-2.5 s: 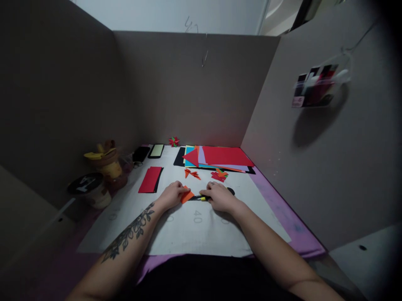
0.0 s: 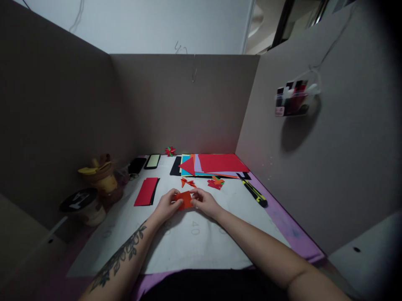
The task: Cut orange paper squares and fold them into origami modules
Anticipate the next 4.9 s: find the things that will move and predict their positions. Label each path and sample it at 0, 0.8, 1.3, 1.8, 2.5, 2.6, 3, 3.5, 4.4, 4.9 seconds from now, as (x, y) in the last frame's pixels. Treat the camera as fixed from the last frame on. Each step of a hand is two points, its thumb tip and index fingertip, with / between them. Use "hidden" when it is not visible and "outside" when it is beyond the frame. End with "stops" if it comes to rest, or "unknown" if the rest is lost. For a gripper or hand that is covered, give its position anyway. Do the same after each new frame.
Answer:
left hand: (182, 200)/(181, 198) (178, 202)/(184, 201) (187, 200)/(187, 204) (186, 201)/(187, 202) (186, 201)/(187, 202) (186, 201)/(186, 202) (188, 204)/(185, 202) (190, 205)/(187, 203) (182, 203)/(186, 200) (181, 203)/(185, 200)

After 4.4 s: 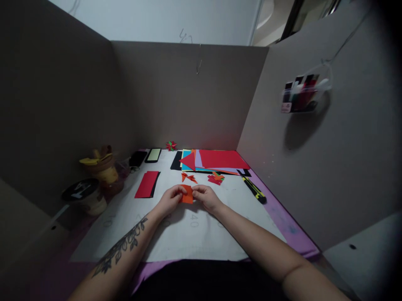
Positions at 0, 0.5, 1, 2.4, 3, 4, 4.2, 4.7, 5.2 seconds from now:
left hand: (182, 197)/(185, 194) (181, 196)/(184, 194) (180, 191)/(181, 189) (183, 191)/(182, 186) (187, 190)/(187, 191) (190, 195)/(184, 200) stops
right hand: (192, 193)/(190, 191) (192, 192)/(191, 189) (196, 191)/(198, 183) (195, 197)/(190, 192) (193, 192)/(196, 192) (194, 190)/(198, 193) (194, 190)/(198, 193) (194, 190)/(198, 193) (194, 191)/(199, 188)

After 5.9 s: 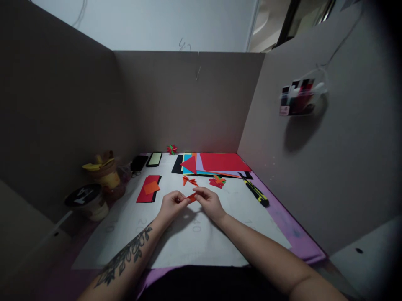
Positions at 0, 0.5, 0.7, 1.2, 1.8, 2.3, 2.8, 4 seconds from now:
left hand: (190, 199)/(184, 204) (190, 199)/(184, 204) (191, 199)/(184, 205) (190, 199)/(185, 204) (188, 198)/(183, 202) (189, 199)/(184, 198) (190, 199)/(189, 198) (190, 202)/(188, 189)

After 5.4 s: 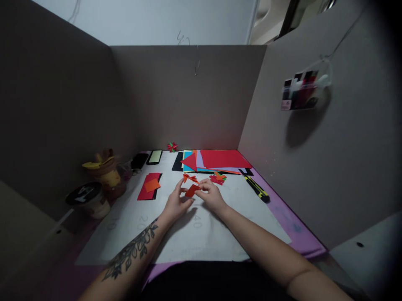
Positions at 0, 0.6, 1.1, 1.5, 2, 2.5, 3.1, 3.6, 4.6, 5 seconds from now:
orange paper square: (192, 191) (191, 191) (189, 192) (189, 192) (186, 197) (186, 198) (188, 200) (189, 202) (184, 199) (183, 199)
left hand: (191, 199)/(184, 179) (192, 198)/(188, 184) (190, 198)/(186, 188) (188, 198)/(186, 188) (184, 197)/(184, 187) (187, 199)/(183, 190) (194, 208)/(195, 201) (191, 201)/(190, 201) (180, 217)/(189, 207) (182, 217)/(187, 213)
right hand: (196, 190)/(197, 191) (194, 192)/(193, 193) (202, 182)/(203, 186) (196, 193)/(195, 191) (194, 194)/(192, 198) (193, 198)/(189, 196) (197, 198)/(193, 198) (201, 200)/(195, 201) (190, 202)/(188, 204) (190, 198)/(190, 200)

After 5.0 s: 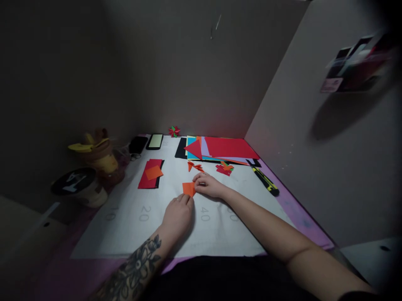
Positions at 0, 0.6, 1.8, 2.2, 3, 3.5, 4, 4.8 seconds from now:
left hand: (187, 209)/(193, 204) (187, 207)/(193, 198) (193, 206)/(195, 200) (193, 206)/(195, 199) (193, 206)/(195, 199) (193, 205)/(195, 198) (193, 205)/(195, 199) (185, 195)/(190, 193)
right hand: (195, 189)/(195, 190) (195, 186)/(195, 189) (194, 186)/(196, 189) (194, 186)/(195, 189) (194, 185)/(195, 188) (193, 189)/(195, 185) (197, 188)/(200, 178) (200, 198)/(193, 201)

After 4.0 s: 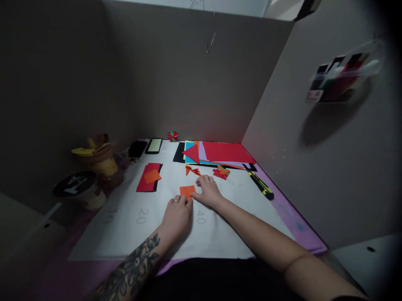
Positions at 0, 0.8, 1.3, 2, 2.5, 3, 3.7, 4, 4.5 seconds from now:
left hand: (190, 208)/(192, 202) (182, 198)/(187, 196) (186, 195)/(186, 198) (188, 192)/(185, 194) stops
right hand: (194, 191)/(197, 182) (197, 201)/(189, 204) (199, 202)/(189, 205) (200, 203)/(188, 201) (199, 204)/(188, 203) stops

